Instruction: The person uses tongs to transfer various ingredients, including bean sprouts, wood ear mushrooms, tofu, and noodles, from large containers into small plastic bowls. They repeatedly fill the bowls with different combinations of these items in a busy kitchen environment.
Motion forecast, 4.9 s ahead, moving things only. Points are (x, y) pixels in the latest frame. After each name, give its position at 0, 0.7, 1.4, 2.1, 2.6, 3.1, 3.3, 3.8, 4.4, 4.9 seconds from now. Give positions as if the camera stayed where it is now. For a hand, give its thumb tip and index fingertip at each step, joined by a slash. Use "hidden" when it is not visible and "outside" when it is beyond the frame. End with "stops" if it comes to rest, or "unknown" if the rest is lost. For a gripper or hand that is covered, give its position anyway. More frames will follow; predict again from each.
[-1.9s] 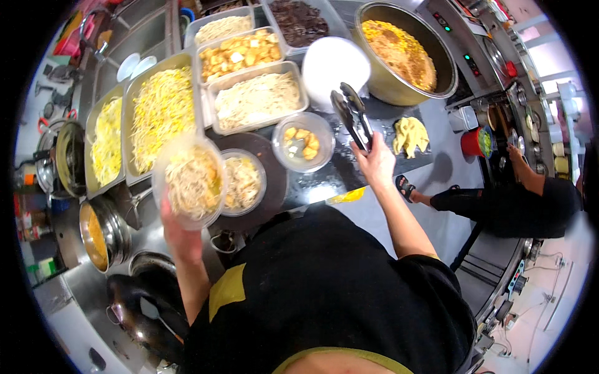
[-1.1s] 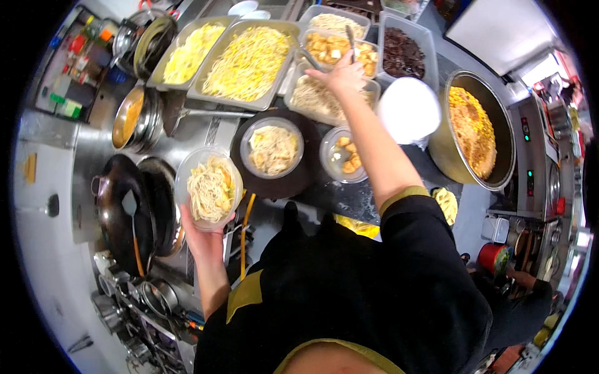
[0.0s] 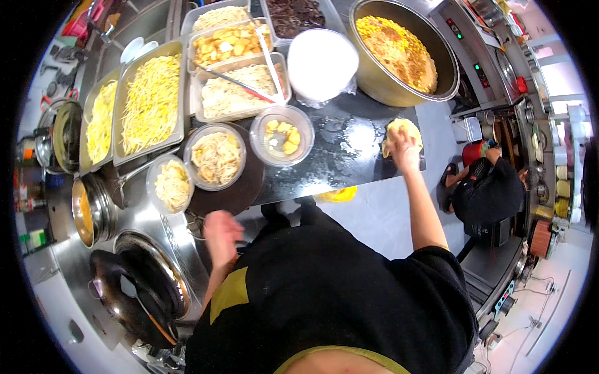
metal tongs with red trim: (255, 77) (255, 77) (255, 77) (255, 77) (246, 70) (234, 36) (258, 10) (377, 137) (371, 148) (345, 146)
clear plastic tofu bowl: (282, 136) (274, 203) (268, 206) (295, 167) (207, 184) (133, 183) (204, 161) (308, 135) (314, 142) (303, 147)
yellow cloth: (402, 136) (318, 126) (332, 149) (349, 152) (380, 141) stops
portion of fried tofu pieces: (284, 137) (281, 197) (276, 200) (299, 167) (220, 185) (143, 179) (211, 157) (304, 139) (318, 148) (306, 149)
left hand: (214, 211)/(226, 214) (262, 233)/(251, 215) (257, 235)/(247, 216) (278, 192)/(273, 175) (195, 213)/(210, 188) (133, 207)/(145, 188) (193, 188)/(201, 167) (297, 154)/(289, 136) (304, 158)/(294, 147) (294, 72)/(275, 60)
right hand: (389, 142)/(394, 129) (303, 140)/(297, 126) (343, 163)/(333, 148) (361, 163)/(347, 155) (241, 90)/(248, 49) (240, 67)/(256, 29) (266, 41)/(269, 15) (383, 161)/(374, 114) (379, 167)/(374, 136) (376, 165)/(367, 137)

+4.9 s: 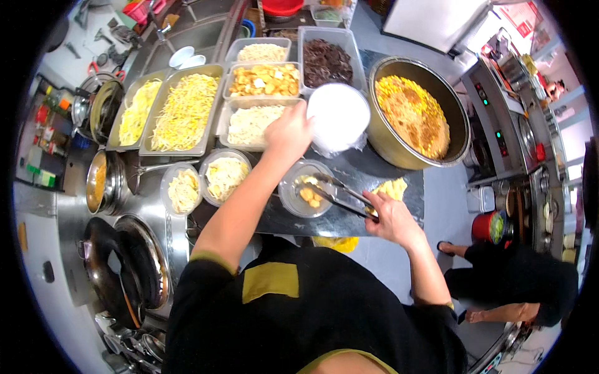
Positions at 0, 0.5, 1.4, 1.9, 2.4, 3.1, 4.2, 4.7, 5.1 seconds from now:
metal tongs with red trim: (346, 197) (346, 207) (199, 114) (172, 71) (170, 92) (178, 84) (349, 70) (352, 36) (362, 63)
clear plastic bowl for mixed vegetables: hidden (342, 75) (118, 155) (126, 130) (160, 110) (147, 123) (220, 85) (298, 64) (279, 67)
portion of bean sprouts: hidden hidden hidden (137, 73) (160, 117) (143, 128) (221, 88) (294, 69) (279, 78)
portion of wood ear mushrooms: hidden hidden hidden hidden hidden hidden hidden (306, 27) (277, 65)
left hand: (315, 120)/(302, 105) (311, 69)/(319, 54) (112, 175)/(111, 167) (124, 147)/(121, 143) (149, 125)/(152, 121) (138, 142)/(136, 135) (197, 100)/(201, 90) (285, 72)/(277, 68) (262, 83)/(258, 72)
right hand: (370, 220)/(368, 192) (376, 231)/(369, 199) (201, 123)/(200, 109) (188, 79)/(191, 61) (178, 106)/(188, 79) (188, 95)/(195, 75) (359, 80)/(358, 66) (375, 54)/(376, 35) (373, 72)/(374, 58)

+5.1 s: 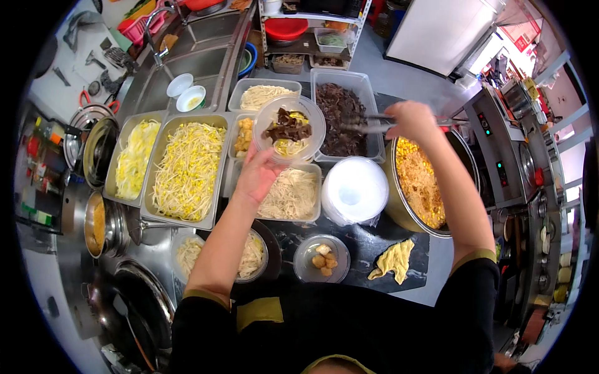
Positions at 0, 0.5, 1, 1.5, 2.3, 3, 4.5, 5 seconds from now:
metal tongs with red trim: (379, 122) (376, 101) (322, 127) (226, 170) (133, 169) (133, 155) (133, 164) (146, 164)
clear plastic bowl for mixed vegetables: (289, 129) (286, 135) (274, 149) (139, 210) (144, 197) (110, 241) (139, 196) (139, 201)
portion of wood ear mushrooms: (287, 127) (285, 139) (270, 152) (141, 213) (146, 201) (113, 242) hidden hidden
left hand: (272, 151)/(265, 132) (272, 151)/(263, 134) (250, 162)/(250, 147) (125, 231)/(129, 216) (132, 216)/(139, 204) (105, 264)/(110, 251) (126, 215)/(132, 202) (122, 223)/(136, 204)
right hand: (391, 136)/(392, 117) (402, 125)/(399, 99) (342, 144)/(335, 109) (243, 182)/(228, 154) (149, 183)/(143, 149) (142, 161)/(140, 145) (148, 169)/(132, 147) (165, 157)/(131, 142)

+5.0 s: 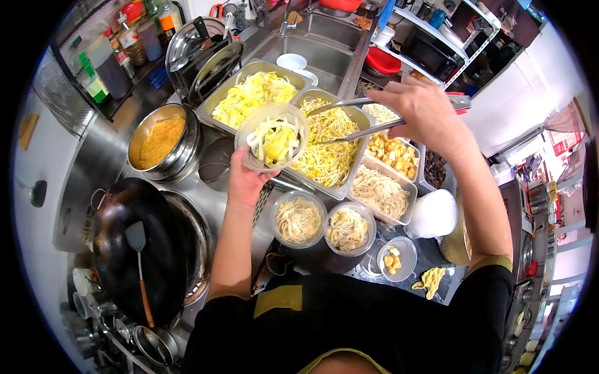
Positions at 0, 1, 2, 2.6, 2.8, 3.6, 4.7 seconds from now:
metal tongs with red trim: (370, 117) (288, 74) (272, 114) (333, 141) (388, 144) (417, 273) (448, 253)
clear plastic bowl for mixed vegetables: (272, 137) (212, 151) (233, 135) (270, 141) (288, 148) (329, 158) (396, 214)
portion of fried tofu pieces: (392, 261) (392, 261) (392, 261) (392, 261) (392, 261) (396, 259) (387, 216)
portion of shredded cabbage: (274, 141) (211, 154) (232, 139) (269, 145) (288, 152) (330, 161) (394, 209)
left hand: (239, 147)/(259, 139) (195, 170)/(195, 162) (217, 148)/(216, 143) (246, 150)/(254, 145) (257, 152)/(267, 149) (302, 156)/(313, 151) (378, 208)/(380, 197)
right hand: (392, 125)/(374, 93) (309, 85)/(307, 67) (306, 126)/(302, 100) (353, 153)/(351, 130) (405, 162)/(407, 137) (419, 289)/(426, 268) (447, 276)/(463, 246)

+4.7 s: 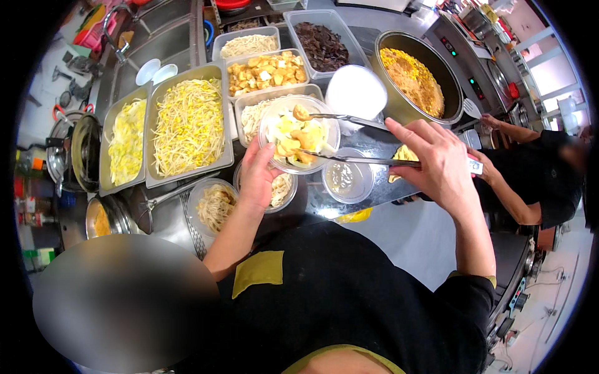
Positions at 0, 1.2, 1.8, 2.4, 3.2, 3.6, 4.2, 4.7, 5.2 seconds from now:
metal tongs with red trim: (379, 142) (310, 51) (334, 103) (316, 91) (333, 100) (298, 20) (273, 22) (275, 36) (279, 7)
clear plastic bowl for mixed vegetables: (299, 134) (214, 142) (205, 133) (202, 147) (194, 147) (184, 157) (176, 131) (183, 119) (179, 123)
portion of fried tofu pieces: (299, 137) (224, 150) (213, 138) (209, 150) (202, 154) (192, 167) (185, 146) (192, 135) (187, 139)
left hand: (270, 145)/(270, 129) (193, 163)/(194, 149) (181, 157)/(188, 144) (177, 173)/(181, 155) (172, 174)/(178, 157) (165, 189)/(165, 170) (153, 155)/(158, 140) (160, 144)/(165, 130) (157, 150)/(158, 138)
right hand: (400, 169)/(393, 124) (331, 56)/(319, 38) (339, 112)/(336, 93) (323, 95)/(324, 85) (346, 111)/(347, 93) (311, 29)/(313, 13) (286, 25)/(287, 20) (283, 40)/(281, 29) (289, 11)/(289, 3)

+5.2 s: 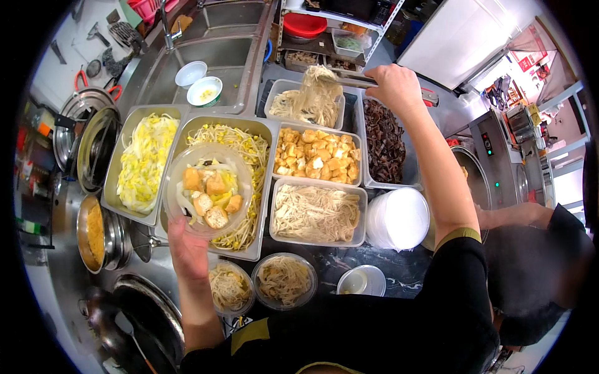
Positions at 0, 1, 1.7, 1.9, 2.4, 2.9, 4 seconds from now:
metal tongs with red trim: (360, 80) (357, 89) (332, 106) (346, 86) (398, 37) (320, 197) (414, 234)
clear plastic bowl for mixed vegetables: (209, 190) (221, 174) (213, 184) (214, 177) (254, 140) (256, 188) (268, 218)
portion of fried tofu pieces: (212, 195) (223, 181) (213, 189) (214, 183) (251, 145) (265, 201) hidden
bunch of pale noodles: hidden hidden hidden (310, 90) (289, 28) (244, 217) (268, 220)
left hand: (178, 219)/(181, 192) (187, 203)/(193, 177) (181, 212)/(185, 186) (185, 204)/(188, 180) (236, 165)/(226, 148) (228, 214)/(230, 189) (245, 243)/(241, 213)
right hand: (370, 91)/(373, 80) (368, 103)/(370, 85) (338, 116)/(341, 101) (361, 102)/(363, 85) (438, 93)/(439, 55) (359, 215)/(355, 177) (444, 290)/(458, 248)

